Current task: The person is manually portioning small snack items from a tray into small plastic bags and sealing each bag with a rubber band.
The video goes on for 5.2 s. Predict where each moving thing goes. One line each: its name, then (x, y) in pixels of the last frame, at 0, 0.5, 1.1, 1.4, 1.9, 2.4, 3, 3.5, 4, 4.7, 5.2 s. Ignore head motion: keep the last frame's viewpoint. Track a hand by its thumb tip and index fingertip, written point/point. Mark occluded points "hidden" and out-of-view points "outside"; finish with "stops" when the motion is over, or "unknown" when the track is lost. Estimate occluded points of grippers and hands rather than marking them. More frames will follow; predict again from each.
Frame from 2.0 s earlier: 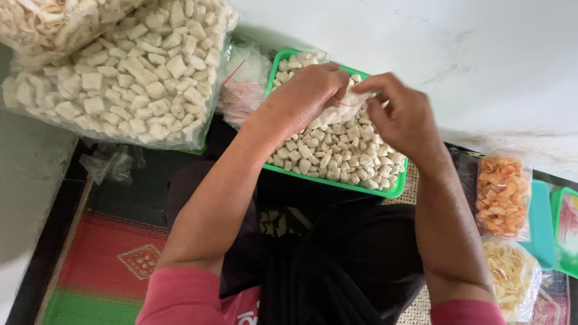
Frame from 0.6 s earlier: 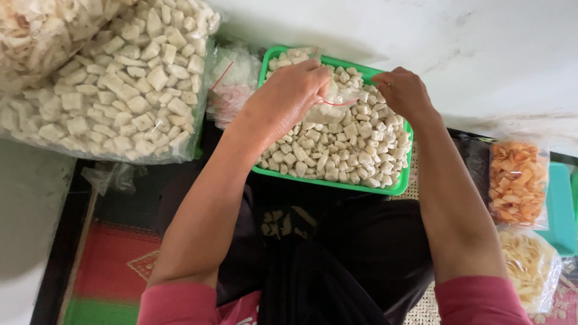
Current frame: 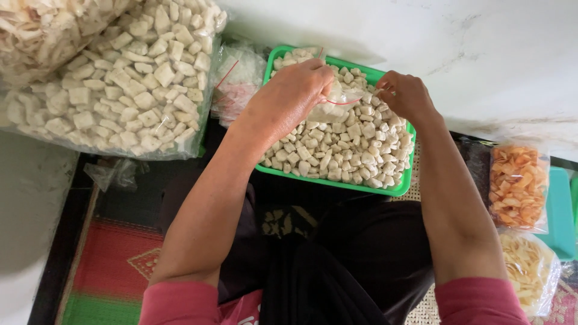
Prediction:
small clear zip bag with red seal: (335, 102) (331, 106) (328, 114) (325, 120) (327, 120) (328, 122) (335, 135) (355, 151) (435, 179) (482, 174) (430, 179)
off-white square snack piece: hidden (368, 70) (344, 93) (341, 100) hidden hidden hidden hidden hidden hidden hidden
left hand: (319, 98)/(316, 97) (320, 97)/(317, 95) (315, 102)/(319, 101) (316, 104)/(321, 103) (324, 106)/(323, 100) (327, 106)/(326, 99) (345, 105)/(339, 96) (355, 118)/(352, 112) (400, 145)/(391, 141) (353, 114)/(355, 104) (321, 112)/(325, 98)
right hand: (382, 95)/(382, 87) (377, 73)/(388, 62) (352, 96)/(353, 86) (348, 101)/(352, 96) (347, 99)/(346, 98) (343, 119)/(340, 104) (352, 108)/(360, 106) (368, 119)/(373, 115) (417, 150)/(417, 146) (493, 170)/(492, 170) (447, 180)/(447, 178)

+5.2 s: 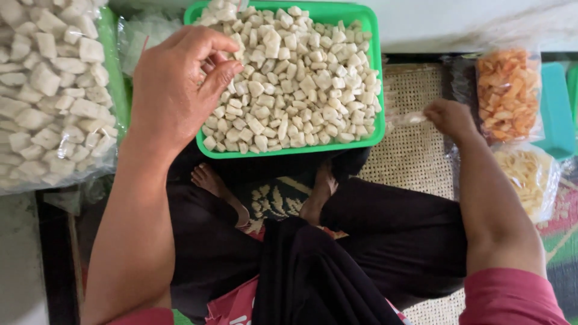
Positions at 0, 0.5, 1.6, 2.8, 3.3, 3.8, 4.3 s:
small clear zip bag with red seal: (407, 118) (415, 74) (388, 75) (389, 70) stops
left hand: (239, 70)/(233, 50) (230, 58)/(224, 39) (210, 95)/(204, 74) (221, 88)/(215, 70) (270, 76)/(270, 77) outside outside
right hand: (429, 115)/(430, 112) (434, 73)/(433, 73) (398, 71)/(401, 72) (394, 66)/(409, 61) (387, 32)/(386, 29) outside (123, 77)/(123, 42)

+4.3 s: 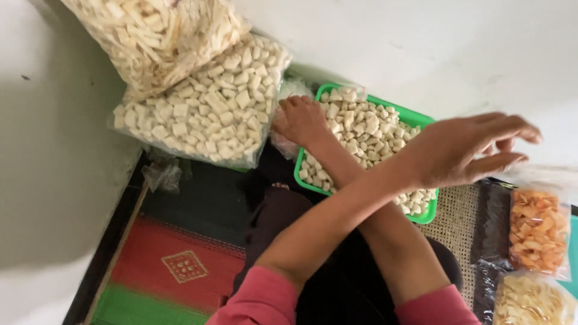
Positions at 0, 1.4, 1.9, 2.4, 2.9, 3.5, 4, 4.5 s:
small clear zip bag with red seal: hidden (431, 131) (455, 143) (436, 143) (433, 136) (438, 135) (439, 139) (426, 143)
left hand: (516, 154)/(536, 135) (434, 140)/(419, 122) (443, 134)/(438, 130) (440, 145)/(432, 142) (431, 147)/(419, 141) (436, 132)/(428, 144) (436, 129)/(426, 142) (419, 129)/(413, 138)
right hand: (274, 124)/(283, 101) (451, 139)/(447, 135) (479, 143)/(477, 139) (454, 142)/(452, 138) (466, 136)/(464, 129) (448, 149)/(444, 140) (447, 152)/(435, 147) (436, 155)/(422, 136)

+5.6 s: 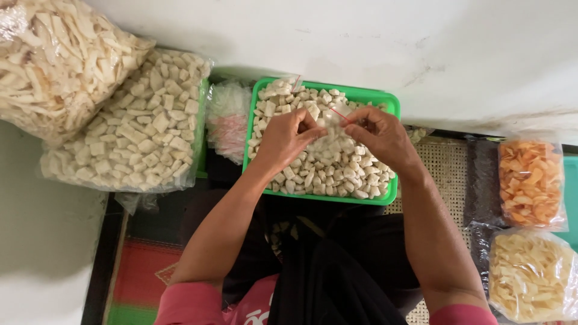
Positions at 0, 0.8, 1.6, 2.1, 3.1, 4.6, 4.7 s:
small clear zip bag with red seal: (331, 132) (321, 137) (281, 107) (282, 109) (302, 138) stops
left hand: (323, 129)/(314, 132) (310, 123)/(313, 116) (263, 98)/(265, 98) (263, 98)/(262, 102) (296, 125)/(294, 128) (300, 122)/(301, 129) (298, 119)/(299, 127)
right hand: (349, 131)/(349, 122) (329, 125)/(322, 122) (318, 118)/(311, 106) (309, 128)/(305, 121) (313, 125)/(309, 120) (315, 143)/(313, 139) (316, 137)/(307, 129)

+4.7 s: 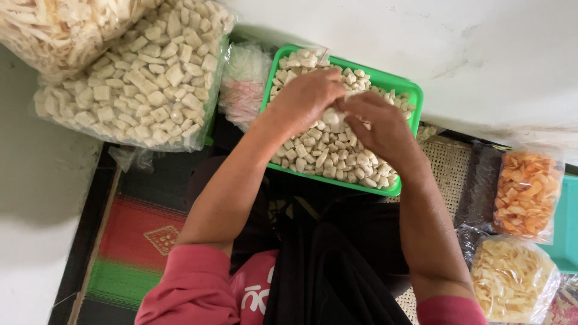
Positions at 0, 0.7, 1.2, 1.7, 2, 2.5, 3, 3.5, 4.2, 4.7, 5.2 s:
small clear zip bag with red seal: (332, 116) (323, 87) (322, 97) (334, 115) (334, 117) (334, 120) (335, 103) (331, 73) (326, 56) (341, 99) (348, 120)
long off-white snack piece: hidden hidden hidden hidden hidden hidden hidden hidden (323, 153) (397, 91) (369, 101)
left hand: (331, 98)/(331, 106) (307, 80)/(310, 79) (309, 86)/(309, 88) (325, 100)/(324, 105) (327, 98)/(323, 107) (329, 98)/(327, 107) (342, 98)/(326, 96) (308, 61)/(304, 60) (298, 53)/(297, 43) (328, 93)/(329, 93) (338, 114)/(337, 114)
right hand: (348, 119)/(340, 109) (308, 161)/(298, 155) (326, 126)/(319, 127) (359, 102)/(357, 91) (355, 106)/(353, 104) (363, 119)/(350, 115) (355, 110)/(348, 94) (327, 134)/(316, 141) (320, 155)/(318, 152) (401, 93)/(411, 83) (372, 101)/(375, 91)

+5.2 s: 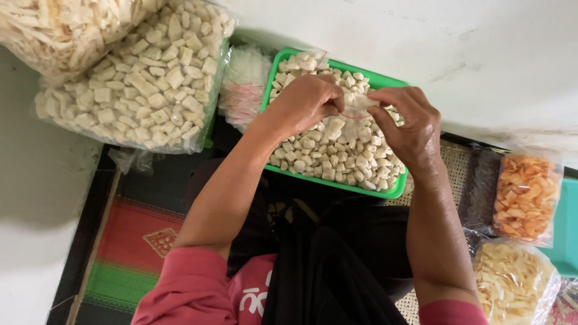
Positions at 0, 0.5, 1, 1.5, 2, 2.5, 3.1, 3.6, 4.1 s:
small clear zip bag with red seal: (346, 121) (335, 129) (337, 129) (337, 127) (338, 129) (336, 128) (336, 124) (332, 114) (317, 84)
long off-white snack piece: (367, 102) (350, 118) hidden hidden hidden hidden hidden hidden hidden
left hand: (336, 115)/(335, 115) (340, 117)/(336, 118) (337, 114)/(333, 115) (338, 115)/(334, 115) (337, 114)/(332, 114) (337, 116)/(333, 115) (336, 115)/(331, 115) (327, 98)/(325, 105) (305, 73)/(304, 76)
right hand: (369, 102)/(372, 92) (360, 111)/(354, 109) (358, 123)/(352, 111) (354, 130)/(349, 117) (355, 128)/(358, 116) (354, 126)/(345, 117) (354, 119)/(347, 113) (360, 110)/(351, 106) (309, 130)/(313, 120)

